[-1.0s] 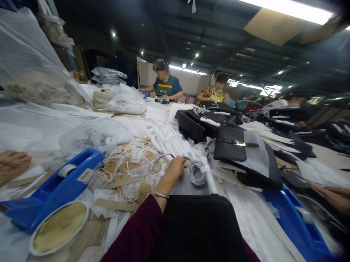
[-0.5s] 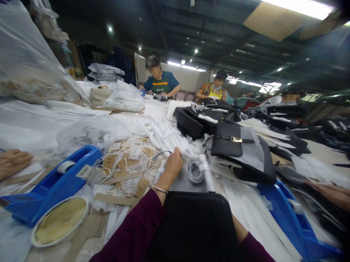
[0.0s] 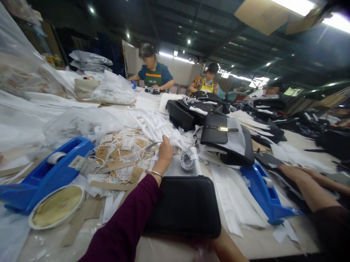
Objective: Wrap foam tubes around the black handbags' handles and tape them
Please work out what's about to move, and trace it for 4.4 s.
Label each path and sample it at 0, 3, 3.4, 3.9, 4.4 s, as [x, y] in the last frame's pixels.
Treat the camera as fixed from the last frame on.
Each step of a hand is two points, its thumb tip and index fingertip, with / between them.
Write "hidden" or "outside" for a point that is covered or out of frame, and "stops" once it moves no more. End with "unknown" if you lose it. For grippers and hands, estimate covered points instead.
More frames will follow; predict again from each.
translucent white wrapping strip: hidden [174, 184] [175, 190] [176, 204] outside
left hand: [168, 141]/[168, 139] [181, 151]/[178, 156] [186, 150]/[188, 154] [173, 213]/[182, 202] [174, 222]/[184, 206]
right hand: [195, 226]/[193, 224] [176, 203]/[170, 203] [170, 234]/[168, 212] outside/[184, 247] outside

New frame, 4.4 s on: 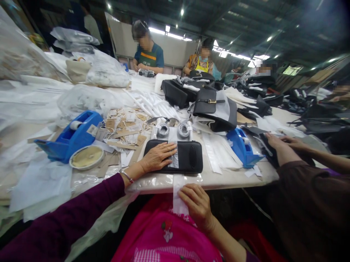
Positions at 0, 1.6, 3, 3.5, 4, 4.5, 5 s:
translucent white wrapping strip: [179, 186] [173, 152] hidden [175, 153] [173, 155] [174, 154] [174, 151]
right hand: [185, 198]/[177, 196] [177, 137]/[175, 134] [265, 162]/[263, 166] [215, 147]/[217, 151] [170, 137]/[172, 139] [172, 138]/[171, 136] [173, 130]/[174, 126]

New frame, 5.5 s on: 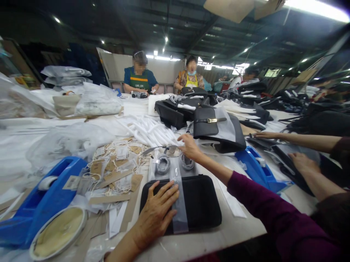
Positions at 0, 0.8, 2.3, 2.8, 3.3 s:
black handbag with two coiled straps: [180, 194] [179, 195] [123, 121] [117, 119] [111, 117]
translucent white wrapping strip: [178, 202] [178, 199] [124, 122] hidden hidden
left hand: [171, 208]/[182, 195] [157, 187]/[156, 180] [108, 108]/[101, 104] unknown
right hand: [180, 148]/[179, 143] [197, 184]/[197, 179] [139, 115]/[140, 116] unknown

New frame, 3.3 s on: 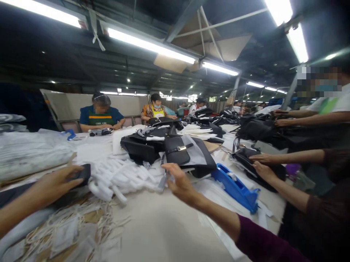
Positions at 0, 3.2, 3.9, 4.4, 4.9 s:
black handbag with gold buckle and wrapped straps: [188, 154] outside outside outside outside
left hand: [92, 174]/[83, 171] [132, 260]/[128, 237] [140, 232]/[137, 244] outside outside

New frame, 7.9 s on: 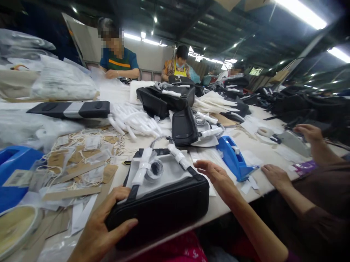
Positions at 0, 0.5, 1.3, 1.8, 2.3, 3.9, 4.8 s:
black handbag with gold buckle and wrapped straps: [160, 194] [162, 195] [163, 192] [163, 193] [165, 196] [153, 205] [150, 208]
left hand: [135, 217]/[130, 201] [133, 216]/[130, 202] [132, 218]/[127, 211] [137, 161]/[140, 162] [140, 156]/[137, 156] [126, 202]/[125, 193] [136, 194]/[127, 174]
right hand: [209, 162]/[198, 163] [200, 170]/[193, 167] [197, 191]/[193, 184] [196, 191]/[191, 182] [196, 191]/[190, 181] unknown

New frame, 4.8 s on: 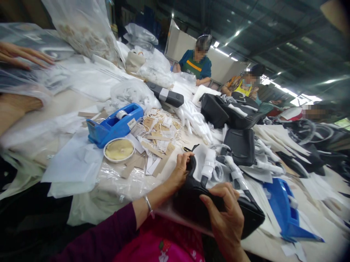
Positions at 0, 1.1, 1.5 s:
left hand: [196, 175]/[194, 157] [192, 180]/[195, 177] [191, 180]/[196, 174]
right hand: [203, 194]/[209, 198] [204, 200]/[210, 196] [198, 197]/[203, 193]

